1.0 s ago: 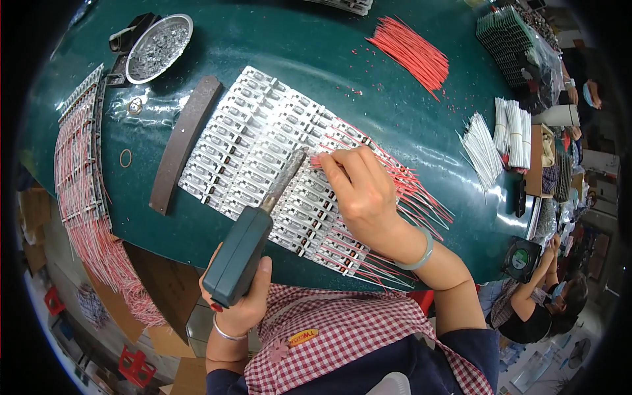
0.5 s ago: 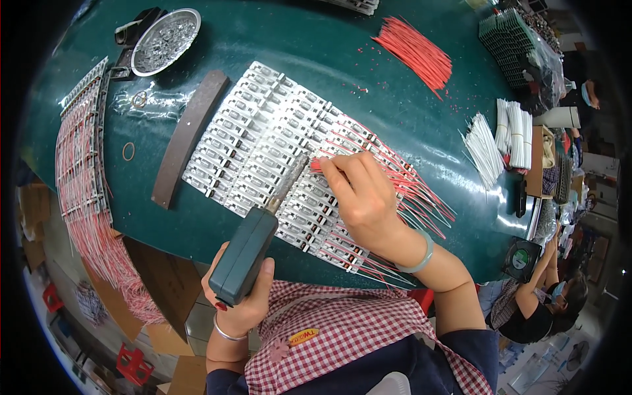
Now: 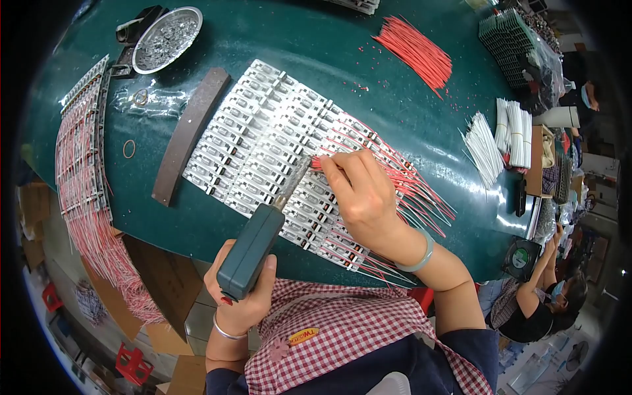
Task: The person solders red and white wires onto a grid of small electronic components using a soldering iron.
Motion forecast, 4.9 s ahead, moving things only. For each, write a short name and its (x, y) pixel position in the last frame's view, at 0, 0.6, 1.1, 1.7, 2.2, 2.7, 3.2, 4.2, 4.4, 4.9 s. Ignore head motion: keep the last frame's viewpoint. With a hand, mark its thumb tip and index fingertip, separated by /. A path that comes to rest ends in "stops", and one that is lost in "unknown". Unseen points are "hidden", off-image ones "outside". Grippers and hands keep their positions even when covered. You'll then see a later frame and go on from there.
dark green soldering iron: (259, 238) (249, 246) (256, 245) (245, 252) (252, 251) (252, 249) (240, 254) (252, 258) (244, 261) (241, 266)
small bunch of red wires: (317, 164) (314, 171) (313, 170) (308, 180) (307, 178) (307, 177) (306, 177) (304, 185) (304, 185) (301, 193)
left hand: (268, 260)/(258, 249) (264, 268)/(250, 251) (266, 265)/(257, 255) (260, 271)/(245, 255) (264, 272)/(251, 258) (262, 270)/(252, 259) (256, 275)/(243, 259) (262, 275)/(253, 265) (260, 280)/(250, 266) (256, 282)/(244, 268)
right hand: (333, 182)/(327, 157) (334, 192)/(324, 166) (332, 190)/(324, 165) (331, 199)/(318, 174) (326, 195)/(318, 172) (324, 197)/(317, 171) (322, 195)/(318, 172) (323, 203)/(315, 180) (322, 203)/(314, 181) (323, 208)/(311, 187)

